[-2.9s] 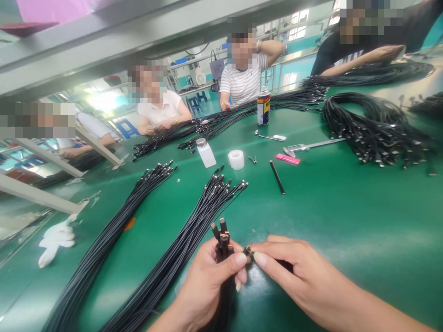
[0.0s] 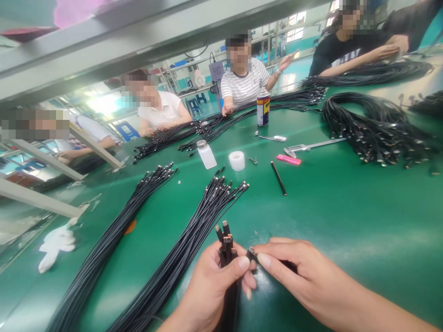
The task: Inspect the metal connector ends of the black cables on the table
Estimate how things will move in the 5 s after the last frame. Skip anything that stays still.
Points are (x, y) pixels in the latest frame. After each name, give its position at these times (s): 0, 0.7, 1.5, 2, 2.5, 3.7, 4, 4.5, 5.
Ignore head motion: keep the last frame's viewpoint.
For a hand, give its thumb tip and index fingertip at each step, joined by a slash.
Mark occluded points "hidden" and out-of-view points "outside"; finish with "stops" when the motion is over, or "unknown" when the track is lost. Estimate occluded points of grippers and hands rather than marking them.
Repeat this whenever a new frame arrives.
thin black hand tool: (289, 266) (290, 259) (291, 259) (288, 264) (289, 266) (289, 265) (289, 266) (288, 264) (284, 250)
right hand: (258, 256)/(238, 272) (261, 250)/(254, 277) (261, 248)/(254, 274) (256, 259)/(238, 274) (258, 258)/(241, 276) (261, 255)/(256, 280) (261, 255)/(258, 280) (260, 255)/(252, 268) (265, 244)/(260, 252)

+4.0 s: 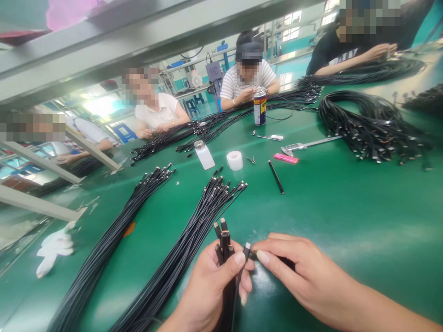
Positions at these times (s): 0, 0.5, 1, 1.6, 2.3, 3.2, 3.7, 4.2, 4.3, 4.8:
handful of black cables with metal connectors: (227, 267) (227, 267) (227, 266) (229, 269) (228, 273) (231, 275) (232, 275) (231, 274) (232, 272) (233, 270)
thin black hand tool: (287, 263) (285, 261) (282, 248) (279, 253) (278, 256) (284, 274) (284, 274) (285, 271) (286, 266) (285, 262)
left hand: (246, 253)/(247, 260) (247, 252)/(246, 259) (248, 252)/(243, 253) (255, 262)/(244, 262) (247, 258)/(241, 249) (252, 263)/(245, 262) (250, 261)/(246, 263) (252, 262)/(246, 265) (253, 262)/(247, 262) (253, 260)/(246, 252)
right hand: (259, 253)/(256, 278) (258, 253)/(251, 267) (262, 242)/(258, 250) (260, 260)/(246, 244) (257, 254)/(254, 262) (256, 264)/(253, 288) (256, 264)/(252, 287) (257, 260)/(256, 285) (258, 257)/(258, 282) (258, 253)/(253, 279)

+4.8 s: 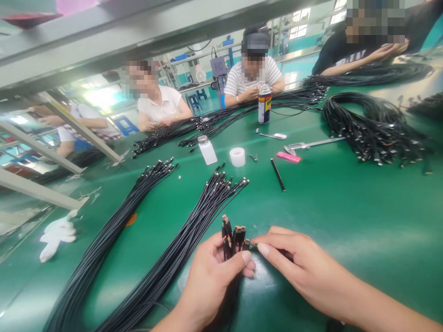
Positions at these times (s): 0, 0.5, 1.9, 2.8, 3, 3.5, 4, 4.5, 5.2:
handful of black cables with metal connectors: (233, 260) (233, 259) (221, 262) (224, 266) (225, 267) (222, 265) (223, 261) (229, 261) (224, 256)
thin black hand tool: (284, 254) (278, 250) (283, 264) (283, 267) (283, 267) (282, 258) (281, 250) (281, 249) (283, 245)
single black cable: hidden hidden (244, 250) (245, 255) (245, 255) (247, 253) (249, 252) (267, 263) (269, 262)
left hand: (254, 251)/(246, 244) (256, 253)/(249, 251) (250, 255)/(230, 261) (248, 254)/(235, 264) (248, 254)/(236, 264) (251, 257)/(231, 264) (258, 260)/(242, 261) (248, 244)/(243, 242) (239, 234)/(239, 237)
right hand: (258, 245)/(253, 269) (260, 251)/(254, 257) (254, 257)/(245, 273) (254, 257)/(258, 284) (254, 257)/(258, 286) (257, 249)/(258, 275) (257, 249)/(249, 254) (265, 244)/(270, 254) (262, 237)/(257, 240)

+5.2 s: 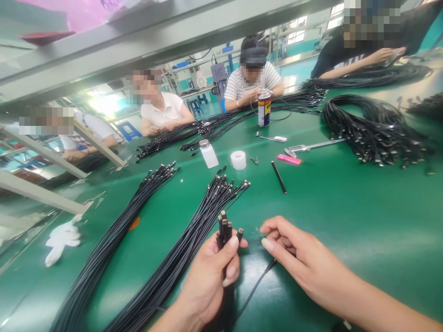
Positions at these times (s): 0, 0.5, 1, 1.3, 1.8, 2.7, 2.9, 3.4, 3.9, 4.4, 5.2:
handful of black cables with metal connectors: (226, 258) (231, 263) (232, 266) (232, 266) (233, 267) (233, 264) (234, 265) (233, 264) (231, 261) (232, 262) (225, 251)
thin black hand tool: (285, 247) (286, 256) (288, 257) (288, 258) (289, 259) (289, 255) (288, 256) (287, 251) (288, 246) (283, 254) hidden
single black cable: (271, 265) (266, 268) (267, 268) (267, 268) (267, 269) (270, 269) (270, 270) (271, 268) (273, 267) (269, 272) (257, 279)
left hand: (241, 236)/(241, 240) (251, 248)/(245, 244) (254, 250)/(246, 246) (254, 251)/(246, 247) (256, 252)/(246, 249) (255, 248)/(248, 246) (255, 248)/(249, 245) (255, 248)/(248, 246) (248, 243)/(242, 241) (255, 251)/(243, 249) (234, 230)/(233, 232)
right hand: (265, 239)/(259, 242) (260, 251)/(247, 259) (260, 251)/(245, 259) (260, 253)/(245, 259) (260, 252)/(251, 268) (261, 249)/(243, 254) (259, 250)/(243, 259) (261, 246)/(249, 251) (267, 239)/(253, 229) (261, 252)/(251, 258) (261, 281)/(255, 286)

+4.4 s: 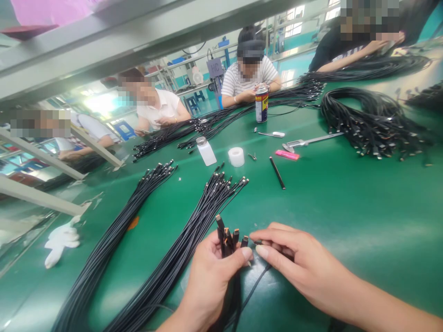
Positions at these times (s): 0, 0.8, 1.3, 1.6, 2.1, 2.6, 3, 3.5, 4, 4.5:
handful of black cables with metal connectors: (230, 259) (224, 248) (225, 250) (231, 255) (236, 258) (230, 263) stops
thin black hand tool: (281, 249) hidden hidden (287, 249) (284, 244) (278, 251) (284, 257) (286, 257) (286, 259) (287, 261)
single black cable: (267, 267) (256, 275) hidden hidden hidden hidden hidden hidden hidden hidden
single black cable: hidden hidden hidden (242, 233) (252, 239) (247, 241) (245, 241) (247, 244) stops
left hand: (253, 247)/(242, 246) (232, 227)/(231, 229) (233, 228)/(239, 234) (241, 235)/(243, 238) (248, 240)/(253, 250) (253, 244)/(246, 244) (250, 244)/(244, 242) (252, 248)/(249, 248) stops
right hand: (259, 249)/(249, 254) (260, 277)/(254, 281) (275, 307)/(269, 310) (259, 242)/(257, 263) (262, 244)/(251, 242) (260, 250)/(253, 245) (258, 250)/(242, 253) (259, 248)/(262, 273) (258, 247)/(261, 273) (259, 249)/(255, 271)

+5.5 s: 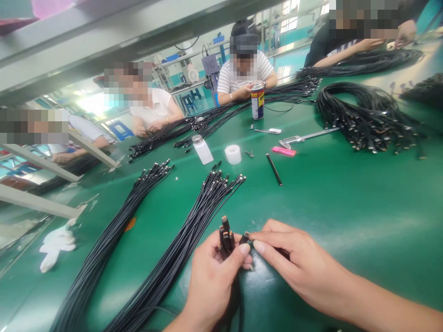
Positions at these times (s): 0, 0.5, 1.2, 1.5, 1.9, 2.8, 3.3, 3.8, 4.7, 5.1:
handful of black cables with metal connectors: (228, 256) (229, 255) (229, 255) (228, 253) (232, 256) (230, 255) (238, 258) (242, 260) (235, 258) (234, 257)
thin black hand tool: (283, 253) (282, 252) (284, 250) (282, 248) (283, 243) (281, 256) (280, 263) (282, 261) (282, 263) (280, 258)
single black cable: (244, 239) (246, 240) (246, 239) (247, 240) (268, 262) hidden hidden hidden hidden hidden
left hand: (249, 243)/(242, 242) (249, 244)/(245, 243) (243, 240)/(246, 234) (247, 240)/(248, 237) (248, 242)/(245, 236) (239, 235)/(240, 229) (249, 265)/(250, 239) (260, 279)/(261, 256) (269, 274)/(251, 263) (261, 263)/(248, 254)
right hand: (256, 245)/(252, 267) (257, 243)/(255, 268) (258, 242)/(254, 269) (257, 241)/(251, 255) (260, 241)/(283, 262) unknown

